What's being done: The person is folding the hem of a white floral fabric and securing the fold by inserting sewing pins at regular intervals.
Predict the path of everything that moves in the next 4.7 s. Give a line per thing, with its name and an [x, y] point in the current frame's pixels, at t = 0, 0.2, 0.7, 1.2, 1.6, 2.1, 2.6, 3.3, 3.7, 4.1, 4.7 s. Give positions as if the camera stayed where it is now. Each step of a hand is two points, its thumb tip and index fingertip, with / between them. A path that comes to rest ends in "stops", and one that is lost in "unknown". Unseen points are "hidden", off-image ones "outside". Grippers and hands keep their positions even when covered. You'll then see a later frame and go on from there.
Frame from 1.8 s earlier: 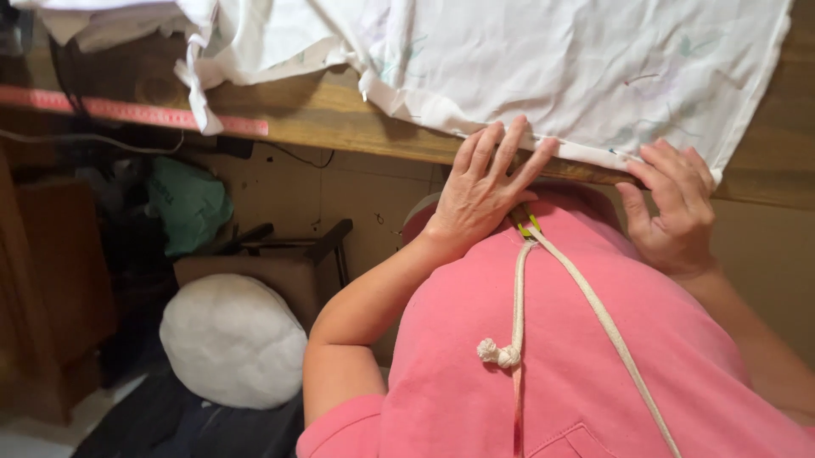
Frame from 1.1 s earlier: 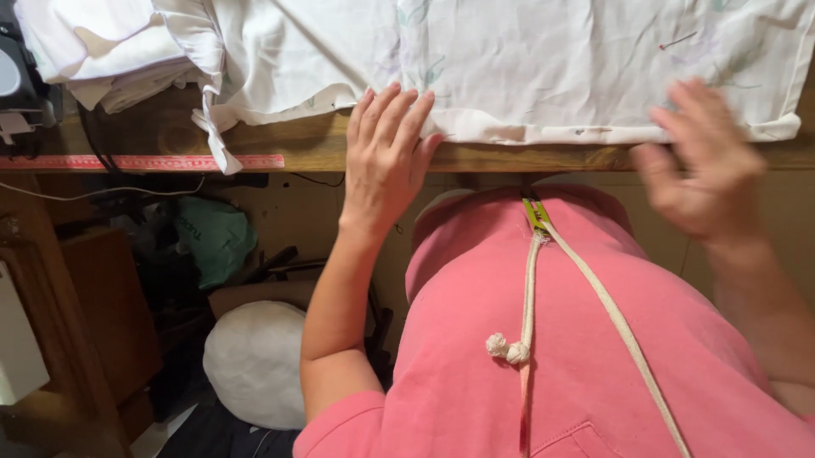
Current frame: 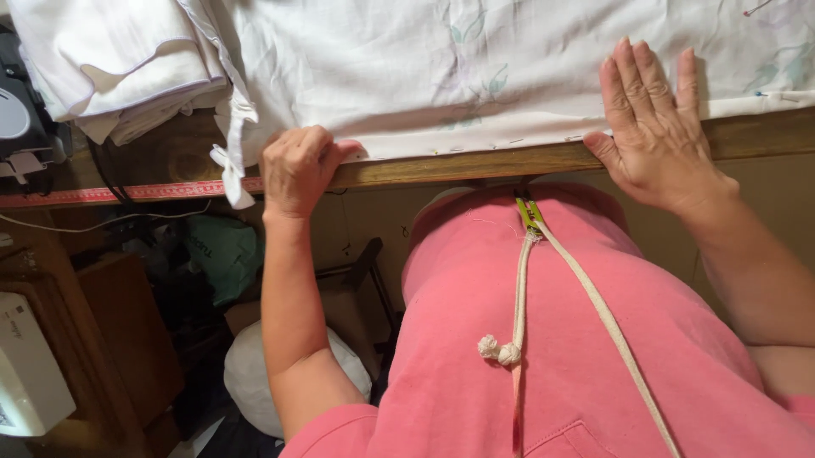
white floral fabric: [509, 70] [514, 71] [525, 65] [523, 73] [523, 75] [519, 71] [527, 70] [533, 66] [536, 68] stops
left hand: [359, 142]/[320, 154] [349, 137]/[313, 158] [548, 147]/[546, 121] [544, 142]/[543, 131] [548, 141]/[535, 140] [543, 137]/[535, 139] [541, 135]/[528, 137] [579, 155]/[576, 129] [577, 154]/[572, 140] [572, 138]/[553, 143] [570, 134]/[545, 140]
right hand: [583, 137]/[605, 66] [583, 136]/[606, 66] [577, 132]/[588, 114] [580, 129]/[582, 130] [586, 122]/[583, 130] [559, 141]/[569, 136] [637, 107]/[642, 110] [640, 120]/[625, 119] [601, 137]/[613, 135] [606, 128]/[612, 131] [605, 130]/[616, 137]

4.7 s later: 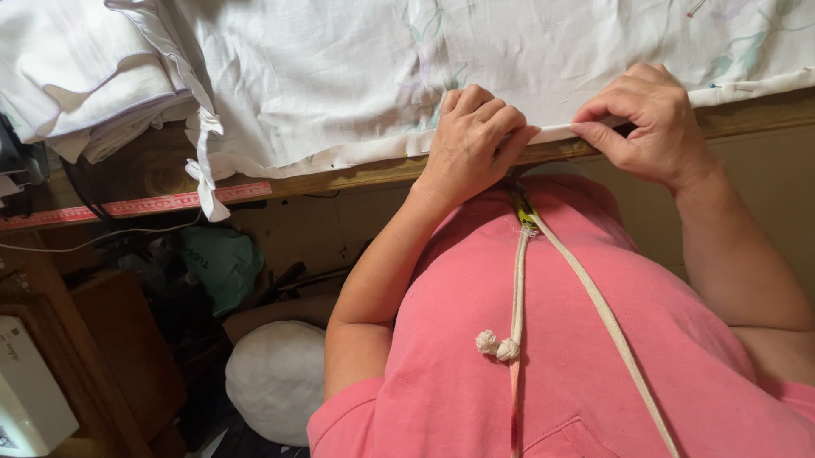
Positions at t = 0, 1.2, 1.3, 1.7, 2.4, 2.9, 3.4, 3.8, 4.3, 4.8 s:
sewing pin: hidden [590, 112] [582, 97] [552, 114] [541, 120] [550, 124] [543, 124] [537, 125] [524, 127] [527, 130]
left hand: [534, 126]/[511, 133] [502, 126]/[547, 125] [503, 126]/[548, 124] [514, 121]/[517, 116] [522, 133]/[525, 122] [509, 153]/[527, 121] [511, 153]/[525, 126] [521, 150]/[524, 123] [532, 155]/[527, 129] [430, 147]/[419, 126]
right hand: [571, 119]/[583, 126] [599, 97]/[588, 91] [578, 98]/[581, 90] [554, 108]/[567, 101] [556, 103]/[564, 101] [569, 121]/[578, 115] [555, 119]/[565, 110] [556, 110]/[571, 112] [543, 114]/[558, 115] [609, 100]/[615, 97]

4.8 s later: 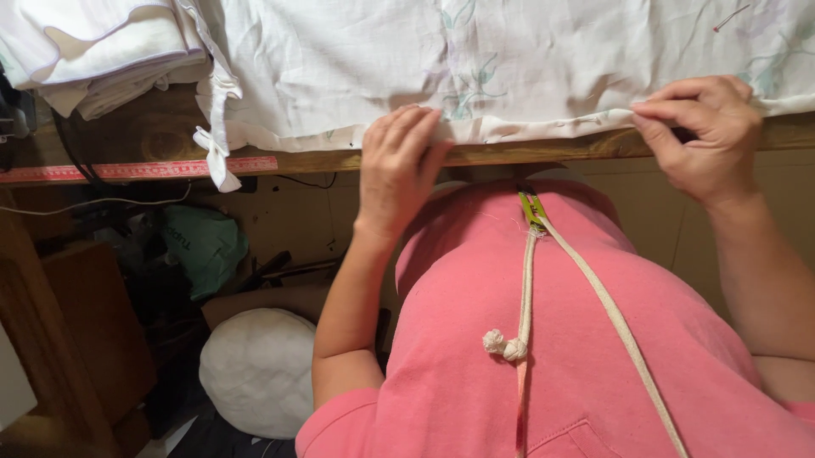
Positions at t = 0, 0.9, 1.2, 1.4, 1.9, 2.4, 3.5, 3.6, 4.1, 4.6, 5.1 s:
sewing pin: hidden hidden hidden hidden [484, 100] [489, 105] [568, 97] [567, 94] hidden hidden hidden
left hand: [451, 138]/[443, 116] [468, 144]/[464, 125] [466, 139]/[460, 123] [468, 139]/[461, 121] [430, 118]/[466, 112] [477, 130]/[470, 96] [461, 148]/[472, 123] [463, 155]/[468, 118] [482, 136]/[474, 112] [479, 134]/[468, 133] [474, 124]/[447, 129]
right hand: [630, 109]/[637, 107] [483, 143]/[491, 133] [480, 143]/[488, 138] [481, 128]/[490, 126] [485, 99]/[493, 103] [487, 97]/[502, 98] [583, 61]/[602, 64] [581, 59]/[599, 62] [513, 132]/[517, 119] [517, 131]/[518, 128] [519, 130]/[529, 125]

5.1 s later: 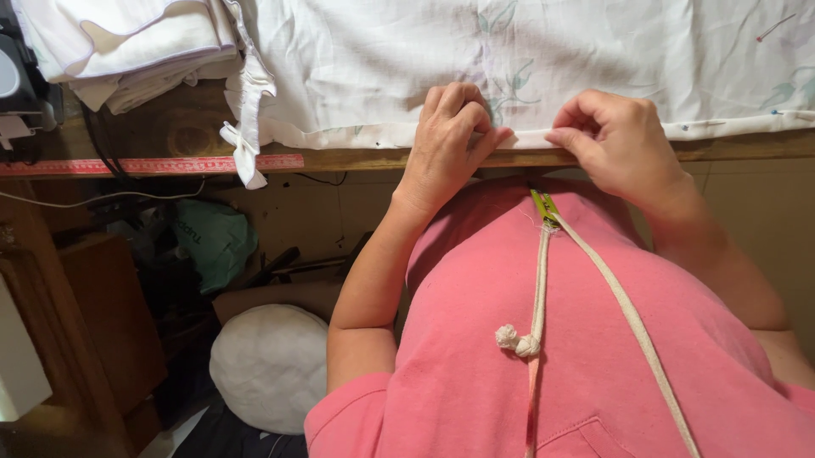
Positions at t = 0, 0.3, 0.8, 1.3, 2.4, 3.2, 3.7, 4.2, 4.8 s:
white floral fabric: [535, 66] [535, 67] [533, 70] [537, 72] [539, 73] [532, 73] [534, 73] [534, 76] [552, 63]
sewing pin: hidden [546, 101] [548, 126] [593, 120] [538, 137] [526, 145] [516, 153] [510, 157] [586, 131]
left hand: [506, 130]/[479, 134] [506, 129]/[478, 134] [507, 127]/[479, 134] [505, 129]/[481, 133] [503, 128]/[481, 135] [496, 132]/[508, 139] [494, 138]/[504, 142] [504, 150]/[508, 141] [538, 172]/[536, 146]
right hand: [550, 137]/[560, 132] [535, 114]/[552, 93] [543, 116]/[556, 112] [588, 122]/[596, 91] [540, 120]/[555, 118] [538, 143]/[552, 137] [527, 132]/[545, 133] [516, 137]/[533, 132] [732, 123]/outside

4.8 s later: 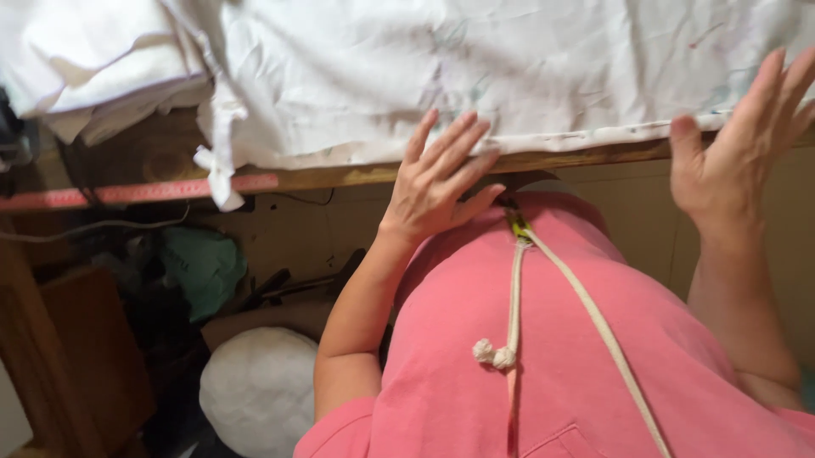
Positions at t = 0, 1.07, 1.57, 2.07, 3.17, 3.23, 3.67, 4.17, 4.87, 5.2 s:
white floral fabric: [503, 74] [543, 65] [550, 53] [534, 57] [485, 63] [485, 64] [491, 66] [485, 62] [475, 54] [477, 51]
left hand: [501, 177]/[495, 153] [391, 123]/[358, 69] [390, 91]/[354, 31] [337, 90]/[325, 64] [460, 144]/[444, 136] [459, 141]/[441, 136] [453, 129]/[437, 133] [453, 125]/[433, 132] [453, 136]/[462, 132] [456, 153]/[469, 130]
right hand: [677, 121]/[767, 58] [720, 21]/[739, 10] unknown

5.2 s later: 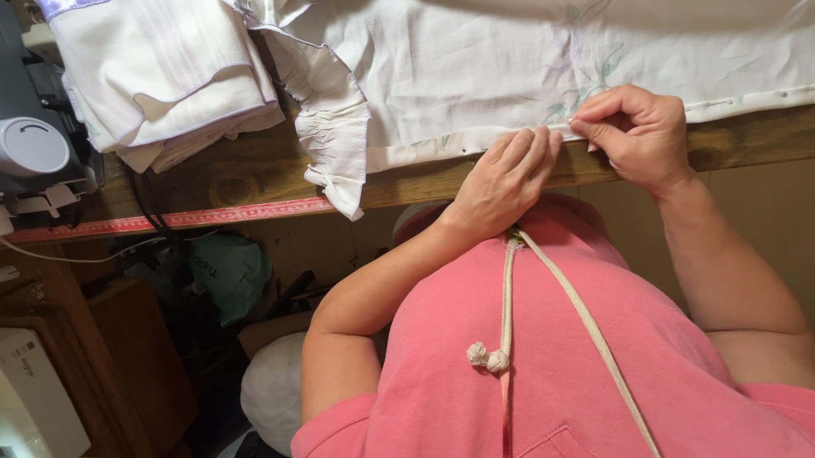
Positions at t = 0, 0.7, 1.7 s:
sewing pin: [565, 122] [565, 132] [547, 132]
left hand: [540, 156]/[557, 132] [563, 192]/[560, 139] [563, 192]/[548, 152]
right hand: [574, 124]/[587, 119] [570, 125]/[580, 127] [550, 128]/[559, 129]

